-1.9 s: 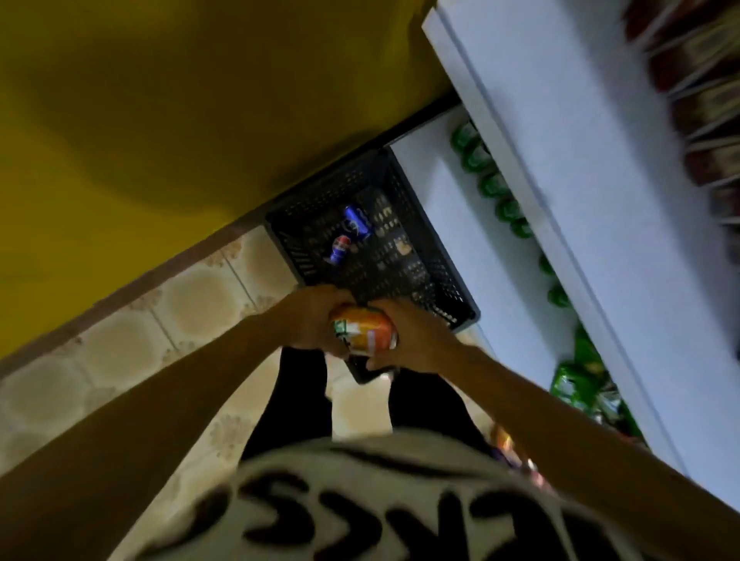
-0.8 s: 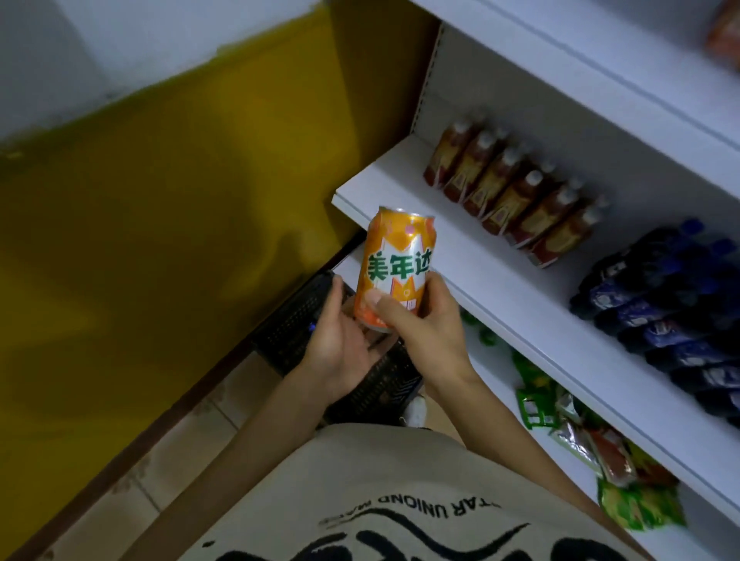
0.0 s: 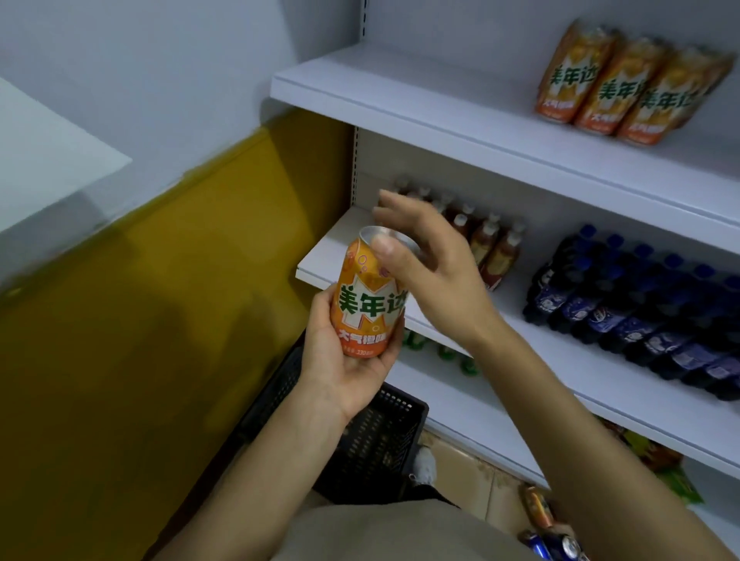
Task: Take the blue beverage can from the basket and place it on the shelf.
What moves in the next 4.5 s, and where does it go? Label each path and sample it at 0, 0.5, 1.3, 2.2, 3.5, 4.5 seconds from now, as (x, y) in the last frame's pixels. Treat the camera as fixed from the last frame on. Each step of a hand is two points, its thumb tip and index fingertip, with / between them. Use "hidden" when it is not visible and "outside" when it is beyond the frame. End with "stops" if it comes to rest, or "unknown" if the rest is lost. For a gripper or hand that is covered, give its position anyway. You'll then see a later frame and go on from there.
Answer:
orange Mirinda can: (370, 295) (540, 192) outside (703, 101) hidden hidden
left hand: (343, 280)/(379, 280) (504, 174)/(555, 180) outside (683, 124)/(717, 62) (328, 297)/(296, 264) (345, 436)/(329, 436)
right hand: (373, 239)/(374, 192) (563, 194)/(529, 129) outside (718, 100)/(700, 65) (390, 257)/(353, 226) (340, 425)/(346, 414)

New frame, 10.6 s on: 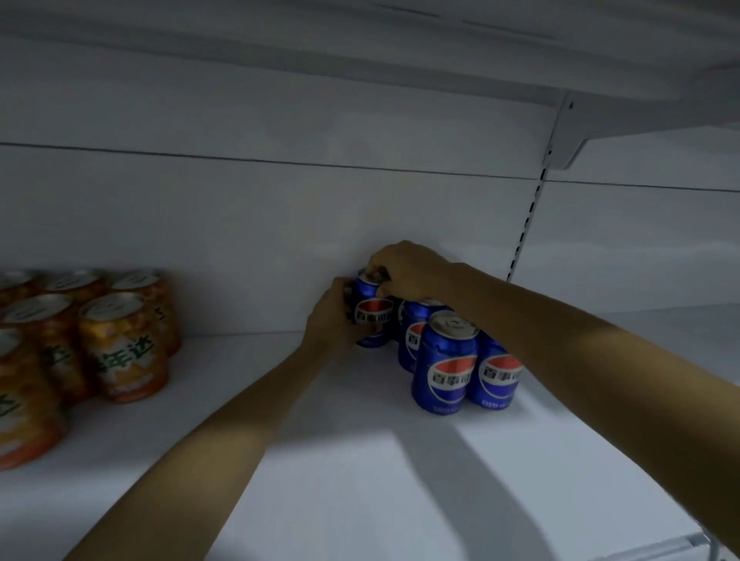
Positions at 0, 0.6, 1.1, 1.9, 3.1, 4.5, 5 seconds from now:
left hand: (384, 329)/(357, 287) (154, 435)/(178, 349) unknown
right hand: (381, 292)/(377, 280) (305, 432)/(292, 340) unknown

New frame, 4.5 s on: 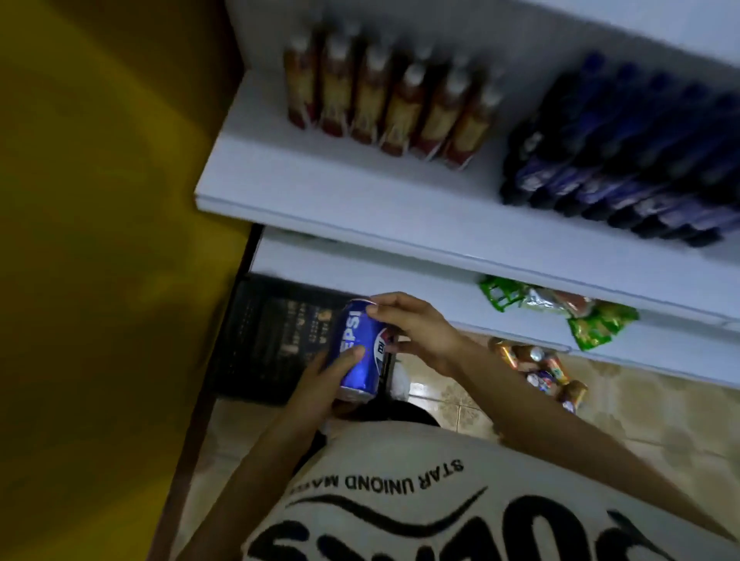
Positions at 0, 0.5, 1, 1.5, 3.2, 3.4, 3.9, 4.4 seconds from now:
blue Pepsi can: (362, 349) (512, 454) outside hidden outside outside outside outside
left hand: (370, 353)/(363, 347) (527, 487)/(541, 504) outside unknown
right hand: (368, 312)/(367, 304) (564, 446)/(519, 409) outside unknown

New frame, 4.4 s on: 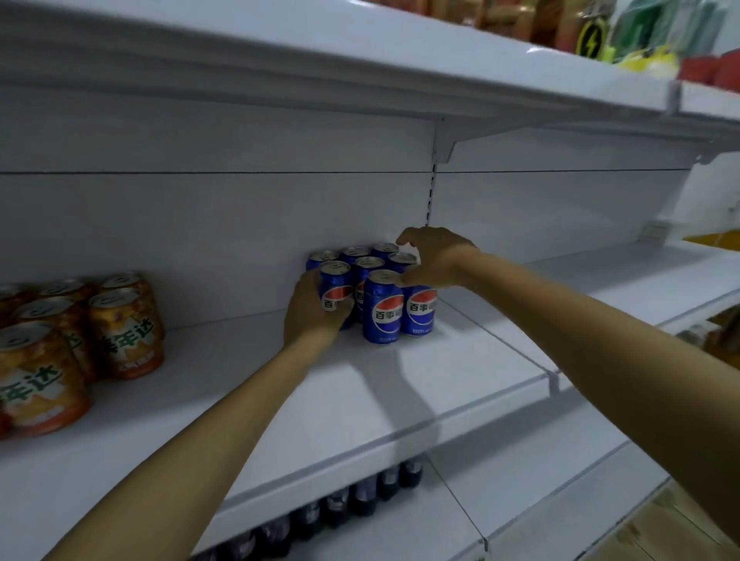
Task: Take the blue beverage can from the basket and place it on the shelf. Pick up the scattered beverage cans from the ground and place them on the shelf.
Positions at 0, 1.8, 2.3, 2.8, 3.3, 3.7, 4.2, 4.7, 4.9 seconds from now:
left hand: (352, 300)/(330, 273) outside outside outside outside outside outside outside outside
right hand: (393, 283)/(397, 238) outside outside outside outside outside outside outside outside

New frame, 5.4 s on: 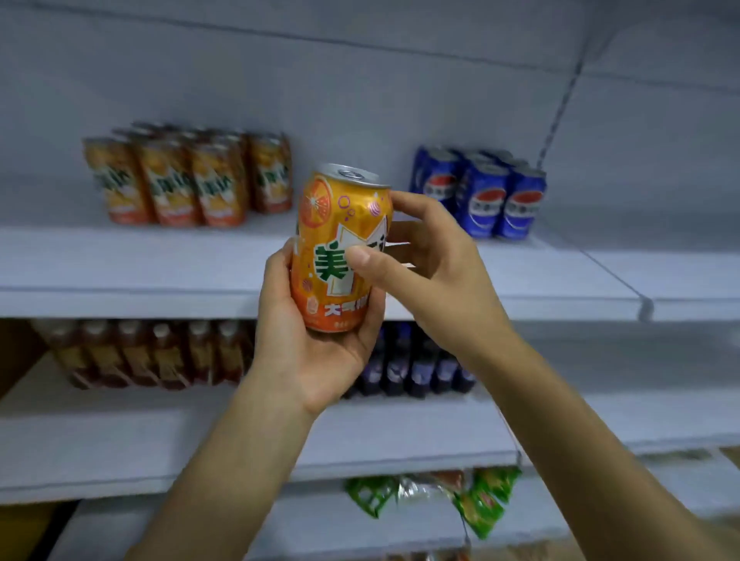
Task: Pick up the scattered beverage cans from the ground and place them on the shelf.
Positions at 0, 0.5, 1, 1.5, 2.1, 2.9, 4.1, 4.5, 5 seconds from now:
orange Mirinda can: (340, 249) (239, 153) (243, 177) (253, 180) (255, 169) hidden hidden hidden hidden
left hand: (308, 239)/(359, 238) (203, 137)/(191, 128) (247, 221)/(236, 149) (249, 210)/(237, 152) (342, 203)/(350, 135) outside outside outside outside
right hand: (348, 253)/(373, 197) (241, 158)/(250, 104) (247, 189)/(269, 139) (257, 206)/(278, 177) (351, 201)/(388, 153) outside outside outside outside

